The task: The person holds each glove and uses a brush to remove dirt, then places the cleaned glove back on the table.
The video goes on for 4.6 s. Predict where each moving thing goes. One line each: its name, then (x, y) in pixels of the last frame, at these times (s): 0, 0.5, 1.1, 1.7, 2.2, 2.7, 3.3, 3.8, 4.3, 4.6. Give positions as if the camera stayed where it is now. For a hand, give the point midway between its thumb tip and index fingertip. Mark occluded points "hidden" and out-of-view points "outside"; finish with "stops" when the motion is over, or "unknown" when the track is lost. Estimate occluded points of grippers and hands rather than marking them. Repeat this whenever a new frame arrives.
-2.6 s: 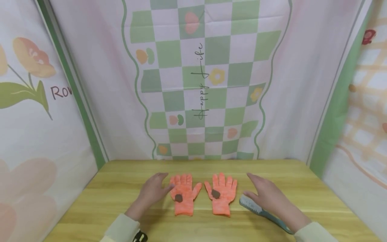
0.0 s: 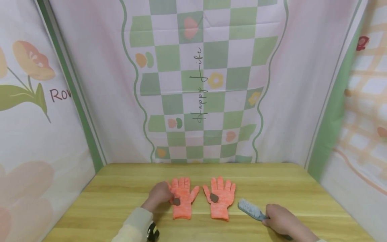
orange knit glove with dirt patch: (182, 198) (179, 197) (179, 198) (180, 198) (184, 199) (192, 196) (196, 191) stops
blue-gray scrub brush: hidden (262, 217) (262, 218) (257, 213) (247, 200) (230, 200) (220, 199) stops
left hand: (178, 198) (177, 193) (179, 191) (181, 188) (184, 187) (191, 186) (193, 187) (198, 187) stops

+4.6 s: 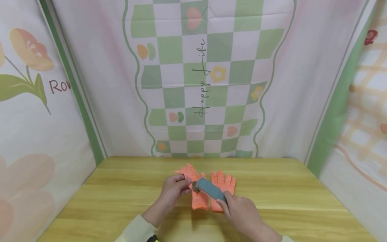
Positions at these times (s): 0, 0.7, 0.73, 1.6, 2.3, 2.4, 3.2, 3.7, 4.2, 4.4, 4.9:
blue-gray scrub brush: (220, 196) (222, 194) (221, 194) (219, 196) (227, 192) (224, 192) (218, 196) (226, 199) (222, 194) (216, 196) (218, 197)

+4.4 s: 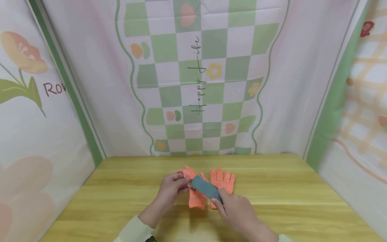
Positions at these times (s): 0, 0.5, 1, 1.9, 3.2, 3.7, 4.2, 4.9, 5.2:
blue-gray scrub brush: (214, 194) (216, 195) (227, 198) (224, 189) (231, 192) (217, 196) (218, 196) (225, 191) (216, 195)
right hand: (224, 202) (226, 203) (236, 205) (234, 198) (241, 200) (227, 206) (229, 204) (235, 200) (227, 204)

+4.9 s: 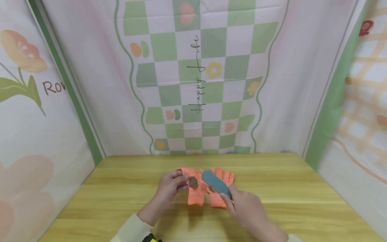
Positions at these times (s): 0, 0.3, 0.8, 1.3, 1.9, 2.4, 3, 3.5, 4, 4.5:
blue-gray scrub brush: (224, 190) (215, 193) (214, 194) (217, 195) (225, 189) (213, 192) (215, 193) (227, 190) (212, 191) (212, 192)
right hand: (233, 198) (225, 202) (225, 204) (227, 204) (235, 198) (222, 202) (225, 203) (236, 197) (222, 200) (222, 201)

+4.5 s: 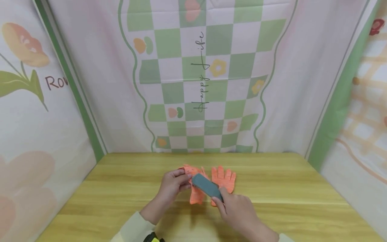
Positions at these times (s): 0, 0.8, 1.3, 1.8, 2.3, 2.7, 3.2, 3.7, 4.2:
blue-gray scrub brush: (215, 191) (224, 196) (229, 184) (220, 188) (217, 192) (224, 195) (222, 191) (216, 192) (221, 194)
right hand: (225, 201) (234, 204) (238, 193) (230, 197) (227, 201) (233, 203) (232, 201) (226, 202) (230, 203)

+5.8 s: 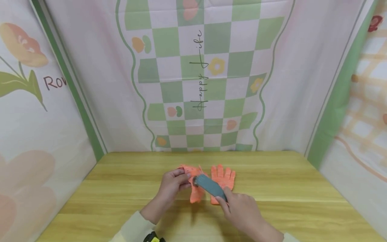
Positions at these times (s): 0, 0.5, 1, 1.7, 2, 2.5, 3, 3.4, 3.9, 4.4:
blue-gray scrub brush: (218, 192) (225, 188) (219, 188) (221, 194) (225, 190) (219, 187) (220, 192) (221, 194) (225, 186) (218, 191)
right hand: (229, 200) (235, 197) (228, 196) (231, 202) (236, 199) (229, 195) (230, 200) (231, 202) (235, 195) (229, 199)

